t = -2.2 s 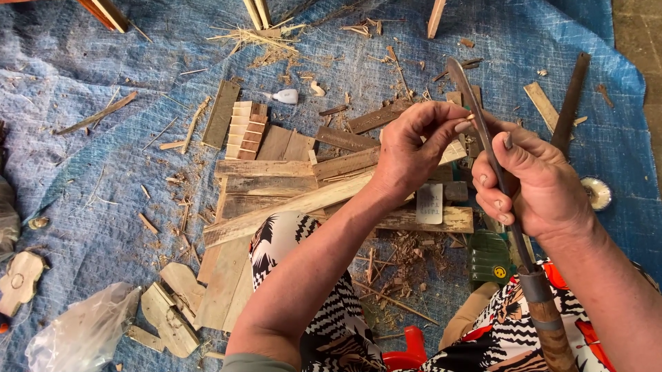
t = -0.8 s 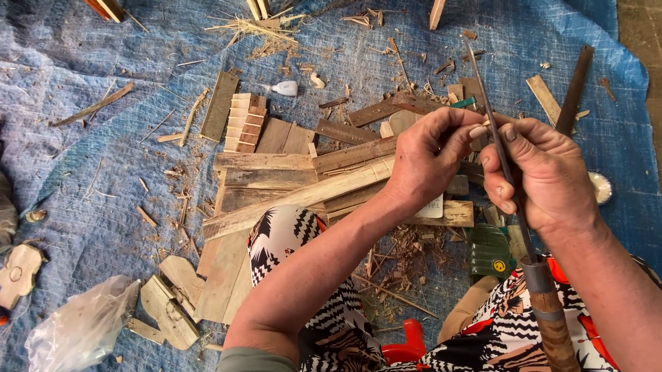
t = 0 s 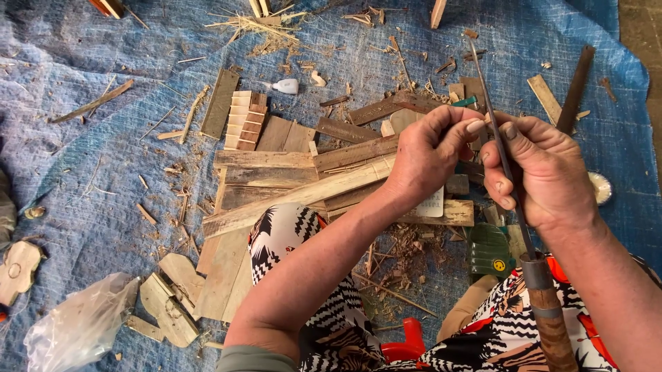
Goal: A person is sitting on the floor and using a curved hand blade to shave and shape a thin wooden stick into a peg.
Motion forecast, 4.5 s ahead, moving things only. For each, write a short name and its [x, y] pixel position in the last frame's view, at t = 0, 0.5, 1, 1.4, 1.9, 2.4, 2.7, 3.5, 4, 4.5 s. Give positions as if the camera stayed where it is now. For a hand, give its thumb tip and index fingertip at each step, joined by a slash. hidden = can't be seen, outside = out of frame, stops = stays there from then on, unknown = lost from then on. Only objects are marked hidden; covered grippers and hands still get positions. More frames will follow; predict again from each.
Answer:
curved sickle blade with wooden handle: [519, 217] [521, 222] [527, 218] [526, 223] [527, 221] [529, 222] [529, 223] [525, 224] [525, 224] [534, 220]
short wooden peg: [485, 121] [478, 111] [493, 128] [479, 109] [470, 99] [472, 105] [476, 109] [476, 108] [482, 110] [473, 99]
left hand: [474, 128]/[479, 125] [469, 116]/[474, 114] [482, 133]/[484, 124] [468, 120]/[474, 109] [460, 109]/[468, 71] [444, 104]/[454, 92] [460, 121]/[462, 116] [462, 118]/[472, 105] [461, 124]/[475, 109] [459, 115]/[471, 95]
right hand: [514, 129]/[496, 119] [513, 133]/[488, 110] [521, 127]/[497, 115] [517, 133]/[494, 113] [524, 127]/[497, 112] [525, 127]/[494, 110] [527, 128]/[497, 106] [530, 136]/[489, 112] [521, 134]/[493, 112] [541, 126]/[502, 107]

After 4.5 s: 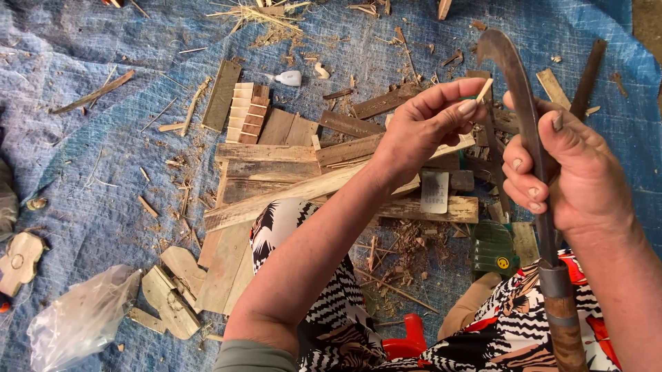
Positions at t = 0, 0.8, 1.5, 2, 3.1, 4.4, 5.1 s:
curved sickle blade with wooden handle: [543, 217] [547, 222] [561, 222] [588, 232] [569, 228] [542, 246] [548, 236]
short wooden peg: [483, 91] [475, 132] hidden hidden hidden hidden hidden
long thin wooden stick: hidden [358, 247] [358, 247] [358, 247] [358, 247] [338, 244] [436, 217]
long pale wooden plank with fret grooves: [335, 181] [335, 181] [335, 181] [351, 179] [351, 187] [360, 189] [360, 189]
left hand: [468, 108]/[481, 87] [457, 142]/[470, 130] [335, 156]/[340, 160] [349, 188]/[335, 176] [336, 173]/[336, 171] [354, 245]/[352, 249] [405, 235]/[407, 234]
right hand: [554, 120]/[513, 100] [554, 128]/[514, 107] [560, 130]/[533, 109] [595, 142]/[568, 117] [562, 145]/[550, 114] [518, 161]/[524, 123] [527, 163]/[521, 160]

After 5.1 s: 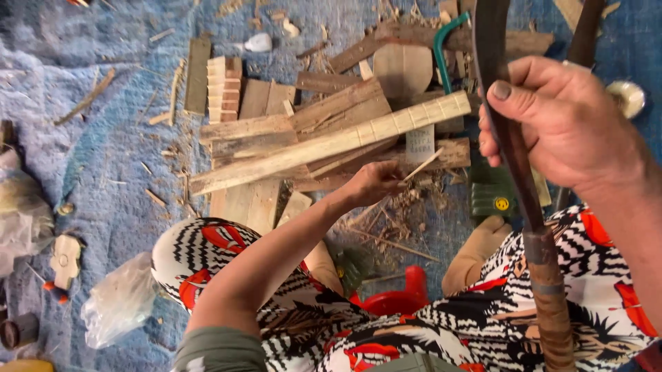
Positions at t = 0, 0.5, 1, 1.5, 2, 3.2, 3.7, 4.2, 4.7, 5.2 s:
curved sickle blade with wooden handle: [525, 186] [526, 204] [552, 194] [504, 208] [533, 193] [554, 154] [545, 149] [583, 136] [475, 190] [493, 181]
long thin wooden stick: [417, 169] [479, 57] [536, 50] [536, 51] [520, 50] [477, 28] [465, 23] [475, 36] [499, 27] [491, 27]
left hand: [401, 187]/[404, 186] [424, 85]/[438, 80] [417, 106]/[432, 94] [421, 104]/[438, 91] [412, 96]/[427, 90] [387, 73]/[394, 68] [382, 67]/[392, 62] [375, 77]/[381, 83] [406, 73]/[419, 62] [399, 76]/[411, 64]
right hand: [499, 98]/[493, 95] [488, 107]/[466, 86] [539, 84]/[524, 22] [473, 124]/[453, 80] [508, 95]/[495, 64] [541, 24]/outside [532, 26]/outside outside [428, 101]/[440, 50] [450, 78]/[458, 31]

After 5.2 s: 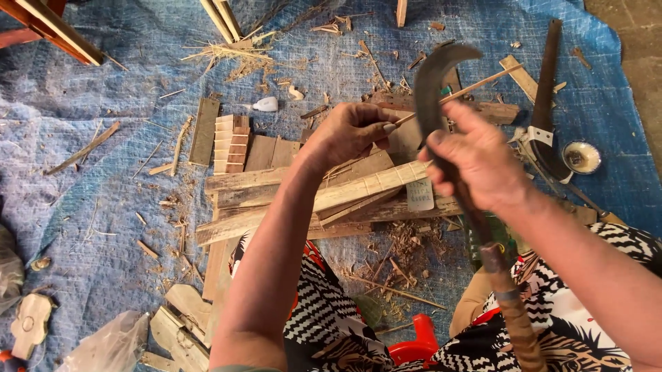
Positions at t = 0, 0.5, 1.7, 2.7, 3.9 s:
curved sickle blade with wooden handle: [471, 209] [466, 207] [439, 217] [522, 182] [503, 199]
long thin wooden stick: [455, 95] [452, 96] [433, 108] [440, 89] [445, 104]
left hand: [388, 129]/[397, 121] [384, 125]/[394, 118] [368, 132]/[376, 129] [369, 125]/[373, 129] [374, 129]/[385, 131]
right hand: [430, 128]/[431, 98] [427, 127]/[428, 102] [395, 148]/[401, 121] [502, 93]/[493, 78] [475, 112]/[459, 94]

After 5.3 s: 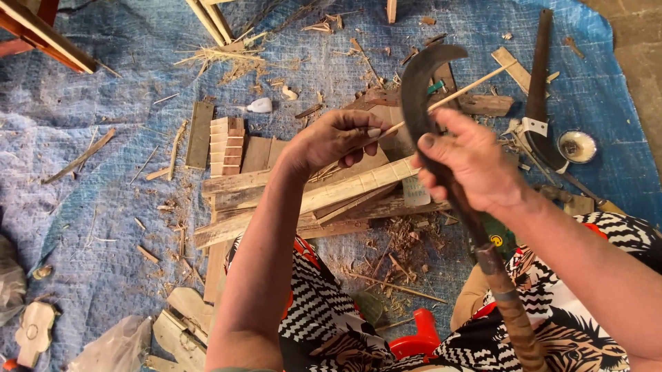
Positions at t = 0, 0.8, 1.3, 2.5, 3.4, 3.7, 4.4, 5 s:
curved sickle blade with wooden handle: [463, 210] [460, 205] [488, 188] [473, 204] [522, 180] [447, 225] [446, 227] [545, 170]
long thin wooden stick: [445, 100] [437, 98] [432, 97] [425, 109] [408, 96] [430, 103] [455, 98] [420, 116]
left hand: [375, 133]/[382, 132] [370, 131]/[381, 132] [360, 130]/[373, 128] [363, 136]/[380, 136] [359, 138]/[368, 138] [376, 142]/[381, 141] [378, 140]/[384, 141] [346, 145]/[361, 147]
right hand: [422, 135]/[416, 115] [420, 134]/[404, 107] [458, 105]/[449, 89] [437, 129]/[425, 114] [501, 88]/[491, 70] [403, 153]/[397, 139] [398, 158]/[395, 122] [529, 71]/[523, 39]

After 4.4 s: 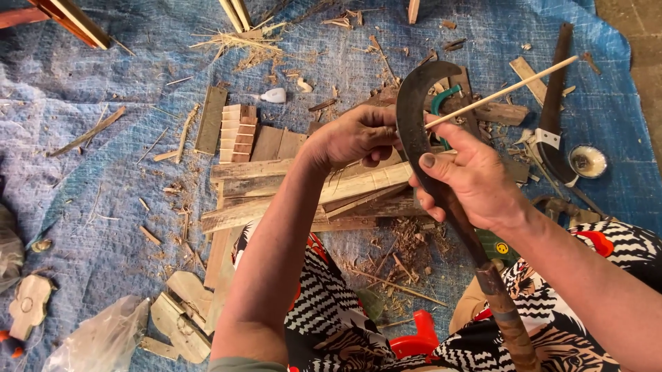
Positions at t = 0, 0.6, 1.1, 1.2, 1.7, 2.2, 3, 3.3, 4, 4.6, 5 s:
curved sickle blade with wooden handle: [463, 229] [572, 181] [510, 209] [501, 214] [514, 207] [524, 202] [467, 227] [510, 206] [512, 202] [491, 209] [499, 206]
long thin wooden stick: [486, 99] [448, 114] [387, 72] [389, 92] [436, 105] [476, 127] [497, 99] [485, 102] [490, 93] [482, 96] [485, 98]
left hand: [400, 136]/[406, 137] [368, 138]/[383, 141] [411, 108]/[409, 101] [434, 119]/[429, 108] [288, 45]/[292, 50] [409, 157]/[411, 151] [416, 147]/[416, 152] [400, 141]/[406, 142] [406, 134]/[411, 133] [405, 137]/[410, 139] [408, 142]/[410, 143]
right hand: [422, 155]/[420, 118] [569, 79]/[565, 45] [491, 117]/[474, 114] [476, 123]/[458, 122] [483, 121]/[481, 133] [496, 117]/[494, 97] [435, 162]/[433, 134] [489, 127]/[483, 111] [493, 114]/[491, 96] [463, 133]/[460, 112] [475, 127]/[472, 111]

